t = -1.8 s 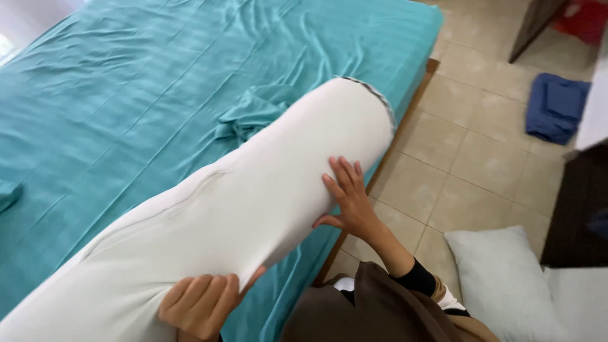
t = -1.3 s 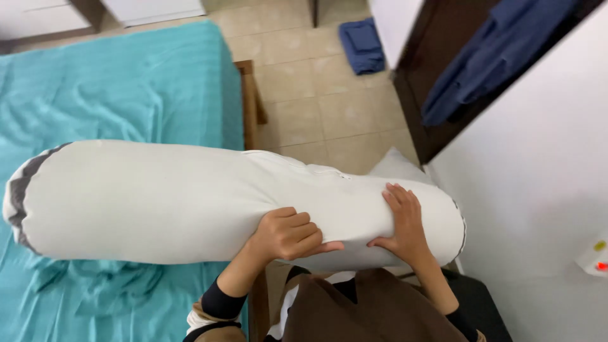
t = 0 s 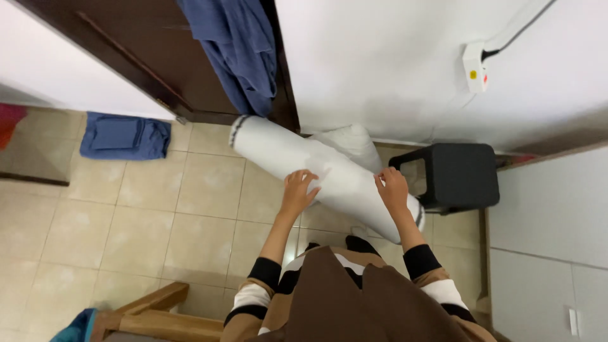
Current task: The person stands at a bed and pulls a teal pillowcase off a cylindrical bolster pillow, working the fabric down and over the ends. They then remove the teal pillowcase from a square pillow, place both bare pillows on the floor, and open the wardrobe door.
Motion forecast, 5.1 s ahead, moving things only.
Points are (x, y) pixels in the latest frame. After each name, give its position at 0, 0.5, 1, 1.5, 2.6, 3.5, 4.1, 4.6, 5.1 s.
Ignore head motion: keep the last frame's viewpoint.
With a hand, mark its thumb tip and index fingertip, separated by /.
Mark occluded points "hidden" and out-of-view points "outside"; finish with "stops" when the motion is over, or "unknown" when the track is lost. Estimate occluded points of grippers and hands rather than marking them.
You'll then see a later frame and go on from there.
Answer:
white cylindrical bolster pillow: (328, 177) outside outside outside outside outside outside hidden hidden
left hand: (318, 188)/(315, 178) (282, 279)/(278, 276) outside outside outside outside outside outside outside
right hand: (375, 177)/(381, 178) (307, 234)/(306, 227) outside outside outside outside outside outside outside

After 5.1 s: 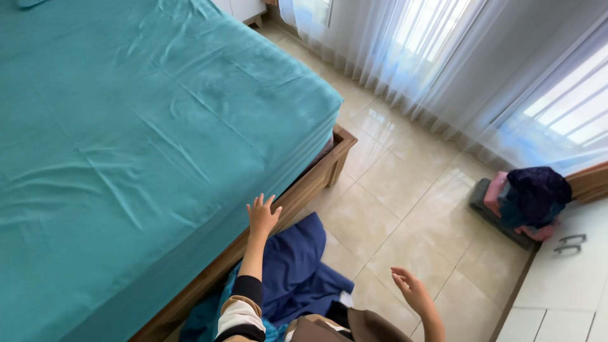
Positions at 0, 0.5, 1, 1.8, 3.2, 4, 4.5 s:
teal pillowcase: (30, 3) (30, 3) (30, 3) (30, 3) (30, 3) outside outside
left hand: (281, 206)/(272, 193) (273, 176)/(264, 187) (290, 169)/(292, 182) (261, 173)/(249, 176) (150, 105)/(139, 115) outside/(26, 0) (41, 26)/(35, 28)
right hand: (394, 274)/(393, 267) (404, 220)/(401, 214) (406, 131)/(400, 130) (326, 77)/(319, 78) (154, 19)/(150, 25) (92, 29)/(87, 30) (75, 4)/(73, 9)

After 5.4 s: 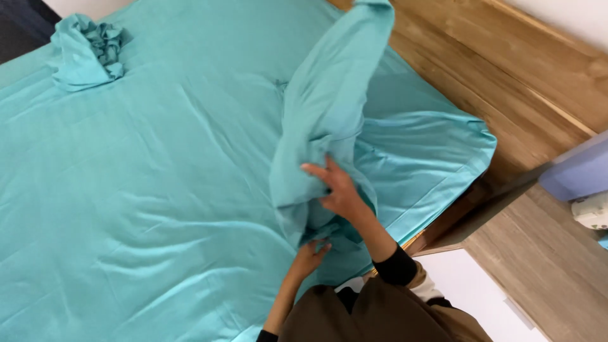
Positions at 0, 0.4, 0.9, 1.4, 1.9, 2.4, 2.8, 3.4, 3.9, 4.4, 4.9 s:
teal pillowcase: (323, 128) (230, 156) (275, 161) (279, 162) (281, 158) (274, 166) (267, 172) (252, 175) (263, 160) (264, 139) (250, 145)
white rectangular pillow: hidden hidden hidden hidden (291, 207) (288, 226) (311, 227) (291, 249) (266, 235) (251, 217) (253, 221)
left hand: (329, 246)/(324, 240) (224, 248)/(219, 235) (264, 226)/(241, 204) (267, 212)/(267, 201) (312, 226)/(312, 215) (321, 226)/(321, 224) (285, 219)/(285, 215) (247, 265)/(247, 254) (242, 249)/(236, 242) (227, 254)/(224, 254) (210, 257)/(197, 259)
right hand: (323, 192)/(308, 167) (272, 225)/(254, 197) (368, 211)/(356, 191) (380, 210)/(384, 216) (319, 206)/(322, 198) (336, 240)/(334, 235) (329, 232)/(332, 223) (318, 239)/(322, 228) (252, 247)/(241, 233) (241, 206)/(234, 194) (224, 235)/(216, 229)

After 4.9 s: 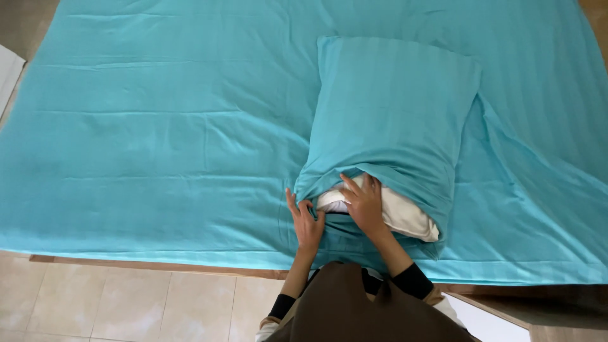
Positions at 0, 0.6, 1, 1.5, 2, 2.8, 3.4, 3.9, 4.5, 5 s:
teal pillowcase: (389, 119) (410, 151) (375, 148) (380, 146) (399, 140) (404, 142) (377, 132) (372, 130) (390, 120) (390, 134)
white rectangular pillow: (380, 207) (365, 233) (363, 248) (358, 241) (383, 238) (375, 236) (358, 233) (346, 220) (359, 218) (361, 228)
left hand: (318, 209)/(309, 204) (314, 181)/(317, 168) (383, 252)/(380, 238) (406, 274)/(407, 270) (381, 256)/(387, 246) (337, 273)/(318, 269) (321, 241)/(321, 225) (408, 261)/(404, 254) (381, 289)/(364, 284) (309, 209)/(293, 206)
right hand: (344, 200)/(342, 190) (386, 249)/(384, 238) (432, 244)/(453, 224) (439, 211)/(442, 211) (447, 195)/(450, 187) (346, 144)/(345, 143) (400, 207)/(410, 187) (423, 210)/(430, 194) (435, 147)/(443, 142) (342, 172)/(346, 155)

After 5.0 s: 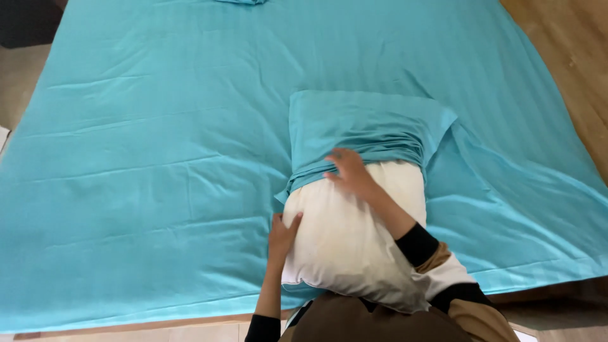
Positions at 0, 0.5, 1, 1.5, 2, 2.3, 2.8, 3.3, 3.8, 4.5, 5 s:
teal pillowcase: (366, 131) (374, 134) (386, 85) (406, 124) (413, 152) (390, 177) (401, 184) (437, 170) (432, 172) (452, 182) (489, 189)
white rectangular pillow: (353, 226) (365, 231) (378, 211) (366, 206) (317, 195) (288, 211) (298, 204) (334, 227) (319, 242) (313, 238) (322, 233)
left hand: (300, 214)/(283, 215) (341, 234)/(331, 231) (340, 248)/(329, 248) (296, 233)/(283, 220) (239, 181)/(236, 171) (300, 200)/(295, 191) (337, 236)/(348, 224) (308, 268)/(317, 252) (296, 234)/(290, 221) (283, 225)/(281, 224) (258, 221)/(256, 221)
right hand: (327, 174)/(328, 157) (310, 174)/(311, 161) (390, 82)/(411, 76) (430, 171)/(440, 159) (402, 192)/(413, 192) (368, 230)/(382, 216) (381, 227)/(392, 216) (495, 198)/(499, 193) (395, 169)/(412, 140) (470, 169)/(465, 173) (495, 186)/(551, 172)

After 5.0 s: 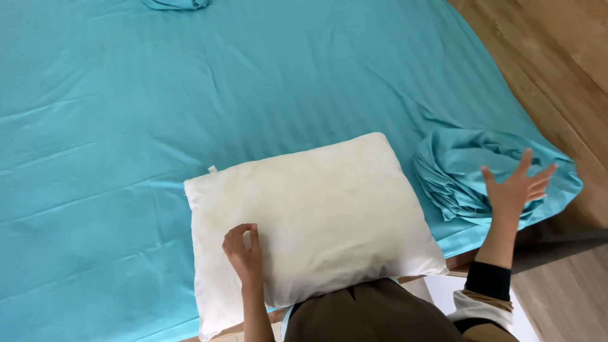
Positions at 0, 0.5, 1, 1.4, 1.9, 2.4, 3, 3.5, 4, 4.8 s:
teal pillowcase: (475, 173) (473, 191) (376, 185) (376, 189) (365, 156) (338, 159) (196, 220) (136, 197) (33, 171) (33, 153)
white rectangular pillow: (312, 223) (312, 223) (334, 221) (316, 203) (321, 198) (278, 199) (109, 300) (2, 261) outside outside
left hand: (254, 226)/(252, 227) (251, 234)/(233, 232) (288, 211)/(271, 202) (287, 210)/(272, 203) (280, 171)/(272, 180) (261, 206)/(250, 212) (128, 315)/(129, 320) (62, 286)/(64, 290) (17, 246)/(21, 246) outside
right hand: (480, 170)/(529, 150) (484, 186)/(497, 186) (376, 204)/(375, 165) (360, 205)/(359, 187) (352, 170)/(356, 151) (326, 174)/(333, 159) (194, 229)/(182, 205) (137, 213)/(129, 190) (45, 179)/(21, 166) (39, 169)/(42, 157)

